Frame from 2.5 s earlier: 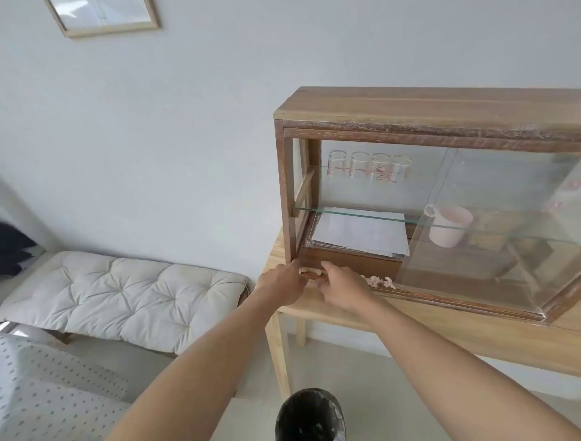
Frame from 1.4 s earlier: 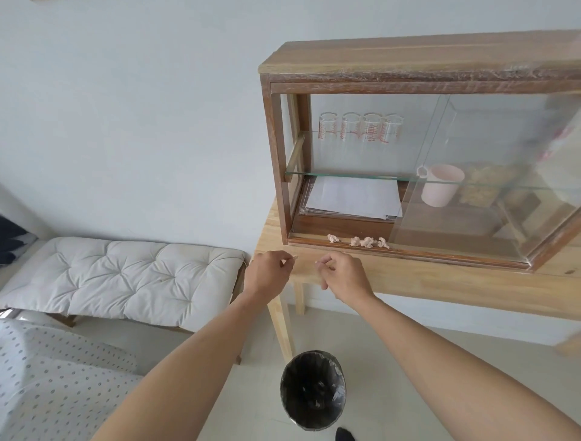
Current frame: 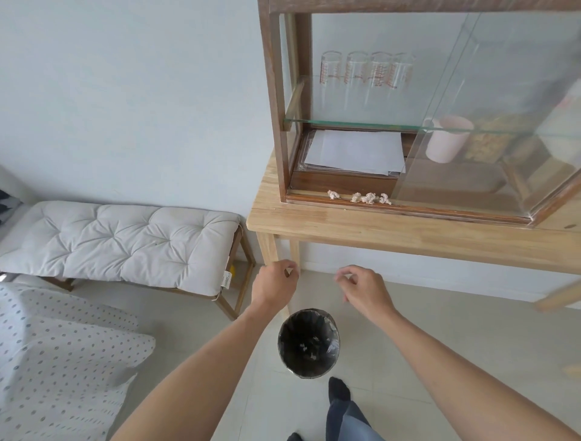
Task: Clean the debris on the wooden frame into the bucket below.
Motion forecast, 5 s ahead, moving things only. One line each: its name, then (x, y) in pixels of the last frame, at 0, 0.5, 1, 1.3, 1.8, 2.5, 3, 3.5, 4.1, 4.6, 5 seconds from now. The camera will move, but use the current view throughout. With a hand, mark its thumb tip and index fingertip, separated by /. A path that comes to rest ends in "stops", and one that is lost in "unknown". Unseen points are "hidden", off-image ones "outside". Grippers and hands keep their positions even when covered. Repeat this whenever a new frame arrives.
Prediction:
small crumpled paper scrap: (333, 195) (333, 195) (333, 195) (335, 195) (331, 197) (295, 254) (292, 296) (296, 307) hidden hidden hidden
small crumpled paper scrap: (356, 197) (356, 197) (356, 197) (356, 198) (355, 198) (326, 259) (323, 304) (321, 311) hidden hidden hidden
left hand: (291, 269)/(296, 267) (308, 229)/(309, 224) (332, 197)/(330, 184) (334, 194)/(335, 185) (326, 197)/(326, 198) (289, 254)/(291, 253) (285, 293)/(288, 293) (290, 303)/(290, 301) (294, 289)/(291, 282) (305, 259)/(301, 249) (322, 228)/(318, 220)
right hand: (338, 276)/(334, 280) (359, 238)/(351, 241) (357, 201)/(354, 189) (358, 201)/(353, 203) (354, 197)/(348, 202) (326, 259)/(323, 260) (322, 304)/(319, 305) (321, 309)/(320, 310) (337, 287)/(338, 284) (349, 259)/(350, 255) (370, 219)/(368, 217)

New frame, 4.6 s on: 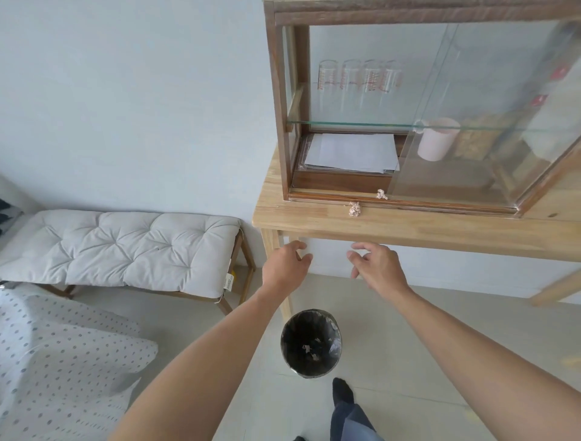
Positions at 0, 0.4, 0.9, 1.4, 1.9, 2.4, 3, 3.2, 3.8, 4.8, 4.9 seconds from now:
larger crumpled paper scrap: (354, 209) (354, 209) (354, 209) (356, 197) (337, 211) stops
small crumpled paper scrap: (381, 195) (381, 195) (381, 195) (381, 197) (375, 197) (369, 216) (358, 231) (347, 239) (326, 283) hidden hidden
left hand: (308, 251)/(304, 243) (324, 221)/(319, 215) (350, 205)/(343, 199) (356, 206)/(351, 205) (331, 214)/(331, 216) (340, 213)/(334, 209) (334, 218)/(332, 217) (319, 229)/(319, 230) (297, 277)/(295, 281) (299, 240)/(297, 230) (304, 234)/(298, 215)
right hand: (350, 250)/(351, 247) (368, 212)/(367, 210) (371, 193)/(371, 188) (385, 198)/(381, 192) (380, 195)/(374, 197) (375, 215)/(368, 220) (364, 231)/(357, 234) (353, 238)/(347, 243) (330, 281)/(325, 285) (343, 246)/(339, 247) (343, 236)/(339, 236)

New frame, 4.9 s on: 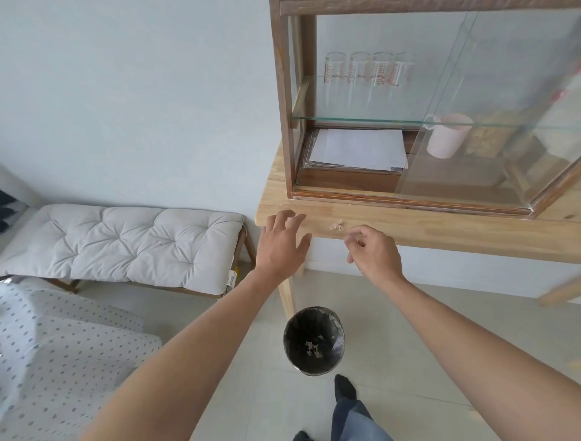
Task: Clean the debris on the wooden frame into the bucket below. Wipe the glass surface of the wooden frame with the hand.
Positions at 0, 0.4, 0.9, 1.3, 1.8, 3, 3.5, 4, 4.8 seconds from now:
sliding glass door: (499, 113) (499, 113) (499, 113) (499, 113) (499, 113) (498, 116) (444, 115) (405, 113) (373, 113)
larger crumpled paper scrap: (338, 225) (338, 216) (322, 242) (321, 304) (319, 338) hidden hidden hidden hidden
left hand: (309, 234)/(302, 215) (312, 236)/(302, 206) (311, 239)/(302, 206) (309, 240)/(302, 207) (309, 240)/(303, 207) (323, 201)/(282, 163) (321, 209)/(282, 164) (322, 212)/(282, 164) (318, 214)/(282, 166)
right hand: (348, 236)/(344, 237) (336, 221)/(337, 218) (328, 248)/(325, 253) (328, 285)/(328, 278) (347, 243)/(344, 241) (443, 164)/(478, 102) (380, 161)/(395, 101) (348, 159)/(357, 99) (318, 157)/(321, 99)

